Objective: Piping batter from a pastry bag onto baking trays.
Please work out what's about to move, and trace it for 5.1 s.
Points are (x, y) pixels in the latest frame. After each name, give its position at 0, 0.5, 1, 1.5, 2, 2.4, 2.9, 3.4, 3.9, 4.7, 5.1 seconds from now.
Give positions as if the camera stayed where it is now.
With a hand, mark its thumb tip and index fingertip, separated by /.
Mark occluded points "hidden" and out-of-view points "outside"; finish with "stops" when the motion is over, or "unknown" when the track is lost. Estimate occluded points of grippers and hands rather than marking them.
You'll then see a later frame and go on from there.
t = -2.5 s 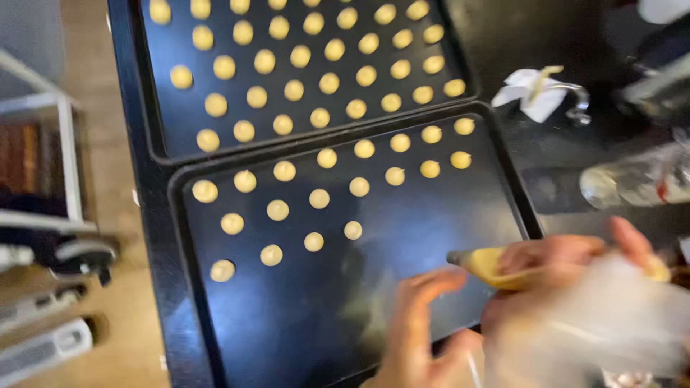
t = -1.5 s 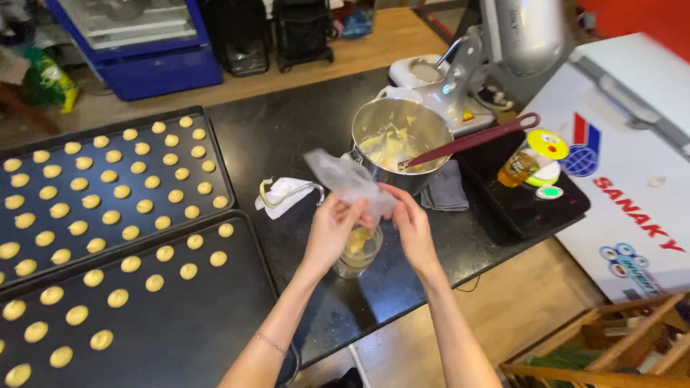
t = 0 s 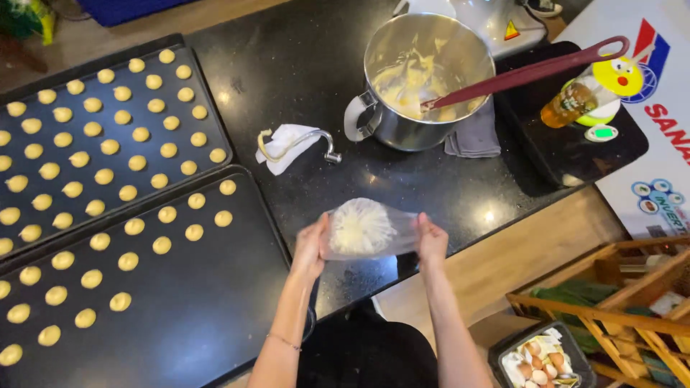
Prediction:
clear plastic pastry bag: (364, 230) (432, 208) (410, 226) stops
steel mixing bowl: (425, 82) (425, 82) (409, 94) (520, 2) outside outside hidden outside outside hidden (494, 25)
maroon-handled spatula: (515, 78) (515, 78) (469, 90) (508, 22) outside outside outside outside (498, 103) (488, 177) (483, 187)
left hand: (323, 214)/(331, 224) (371, 193)/(375, 205) (326, 101)/(341, 86) (319, 39)/outside (294, 24)/outside (356, 9)/outside outside outside outside (341, 85)/outside (300, 106)/(320, 60)
right hand: (421, 217)/(412, 225) (527, 171)/(530, 158) (475, 92)/(500, 79) (603, 2)/outside outside outside outside (630, 44)/outside (561, 125)/(542, 91) (567, 195)/(549, 184) (540, 207)/(530, 204)

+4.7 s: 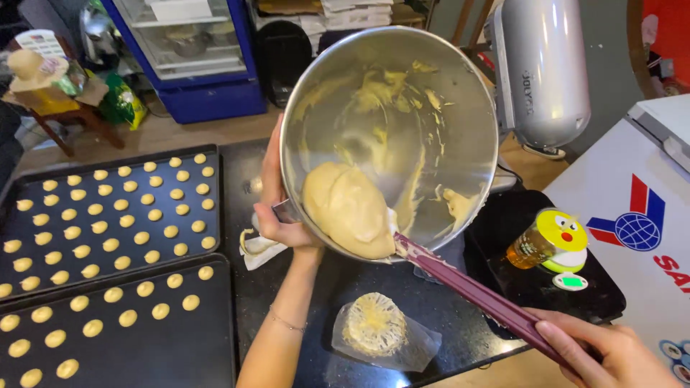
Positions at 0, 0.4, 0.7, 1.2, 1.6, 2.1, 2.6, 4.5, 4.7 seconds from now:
clear plastic pastry bag: (379, 330) (379, 330) (379, 330) (379, 330) (379, 330) (386, 310) (406, 245) (349, 301) (332, 316)
steel mixing bowl: (388, 143) (378, 178) (377, 207) (379, 212) (363, 221) stops
maroon-handled spatula: (469, 293) (470, 301) (486, 232) (474, 240) (481, 227) (492, 229) (504, 231) hidden hidden
tall clear cup: (373, 327) (373, 327) (373, 327) (373, 327) (373, 327) (380, 314) (388, 240) (341, 315) (326, 326)
left hand: (261, 201)/(290, 123) (276, 200)/(306, 164) (300, 203)/(322, 184) (313, 207)/(334, 191) (300, 289)/(314, 286) (403, 329)/(382, 289) (414, 276)/(396, 265) (374, 328)/(347, 285) (348, 335)/(322, 304)
right hand: (549, 334)/(532, 316) (530, 340)/(521, 333) (556, 289)/(549, 272) (527, 291)/(515, 287) (530, 285)/(515, 283) (542, 290)/(527, 286) (568, 293)/(557, 285) unknown

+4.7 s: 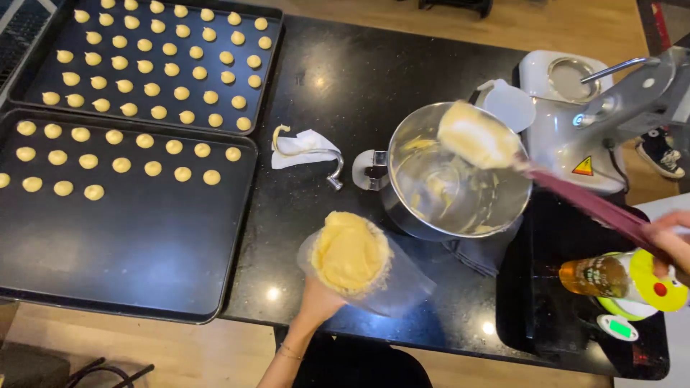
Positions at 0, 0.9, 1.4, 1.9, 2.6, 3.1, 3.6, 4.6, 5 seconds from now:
clear plastic pastry bag: (356, 262) (328, 253) (307, 228) outside outside outside (47, 142) (137, 165) (134, 164)
tall clear cup: (347, 269) (331, 260) (166, 135) stops
left hand: (367, 286)/(348, 245) (271, 236)/(302, 241) (249, 186)/(273, 179) (27, 170)/(22, 90) outside (21, 41)/(27, 48) (32, 167)/(22, 143) (149, 185)/(180, 186) (145, 183)/(176, 183)

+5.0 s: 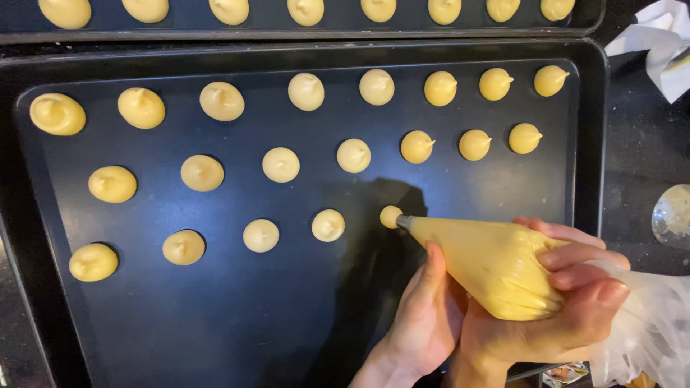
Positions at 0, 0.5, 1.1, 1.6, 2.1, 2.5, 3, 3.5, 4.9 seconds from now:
clear plastic pastry bag: (507, 265) (498, 263) (514, 241) (520, 255) (594, 292) (541, 269) (542, 270) (539, 268) (610, 288)
left hand: (428, 248)/(481, 234) (422, 247)/(477, 231) (462, 284)/(485, 222) (471, 295)/(496, 235) (512, 281)/(611, 258) (489, 270)/(526, 256) (487, 268)/(526, 254) (487, 266)/(527, 251) (583, 303)/(589, 261)
right hand: (614, 301)/(542, 287) (610, 300)/(544, 281) (633, 246)/(576, 243) (627, 274)/(563, 263) outside/(685, 294) (677, 299)/(599, 289) (685, 304)/(589, 306) outside/(598, 306) outside/(679, 333)

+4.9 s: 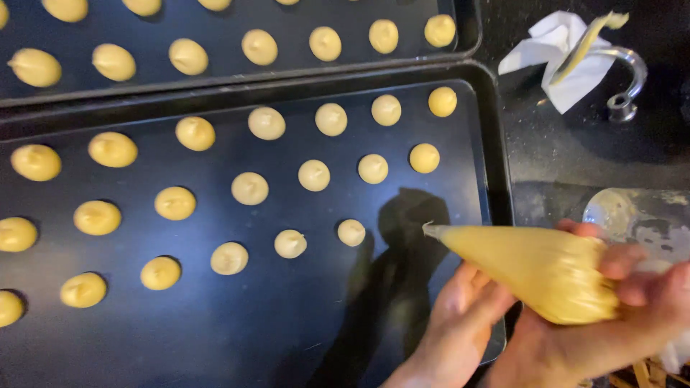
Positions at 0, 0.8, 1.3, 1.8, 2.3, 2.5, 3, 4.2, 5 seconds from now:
clear plastic pastry bag: (544, 269) (525, 257) (518, 252) (524, 244) (559, 260) (545, 253) (553, 255) (586, 271) outside
left hand: (511, 289)/(523, 244) (470, 255)/(502, 235) (473, 259)/(500, 231) (486, 267)/(499, 225) (497, 254)/(528, 235) (487, 242)/(527, 233) (493, 242)/(535, 234) (547, 290)/(554, 242) outside/(200, 341)
right hand: (682, 290)/(618, 309) (656, 276)/(584, 295) (665, 260)/(594, 279) (660, 249)/(595, 269) outside/(632, 285) (678, 283)/(604, 294) outside/(613, 298) outside/(678, 298) outside

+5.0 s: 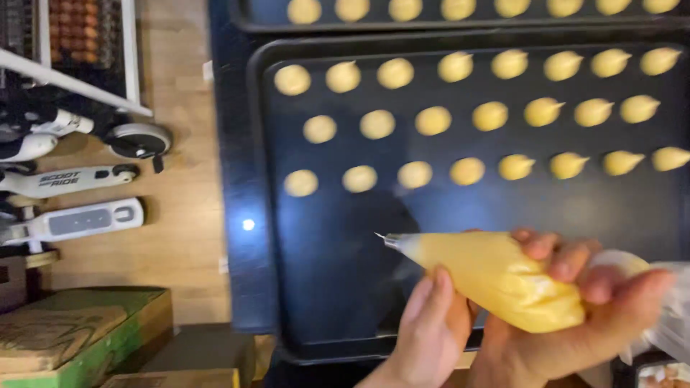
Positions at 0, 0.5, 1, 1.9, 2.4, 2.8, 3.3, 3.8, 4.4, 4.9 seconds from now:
clear plastic pastry bag: (512, 277) (405, 236) (407, 229) (413, 227) (458, 232) (455, 225) (450, 219) (449, 216) (477, 227) (476, 223)
left hand: (443, 270)/(478, 236) (354, 225)/(396, 212) (358, 222)/(397, 212) (364, 237)/(404, 209) (403, 218)/(445, 207) (404, 210)/(449, 205) (402, 206)/(449, 198) (407, 216)/(445, 197) (433, 211)/(477, 201) (433, 206)/(477, 197)
right hand: (661, 299)/(578, 312) (495, 232)/(448, 256) (492, 226)/(452, 260) (520, 229)/(468, 249) (567, 251)/(515, 259) (563, 234)/(508, 254) (567, 224)/(507, 247) (567, 220)/(511, 236) (595, 250)/(544, 253) (599, 236)/(534, 255)

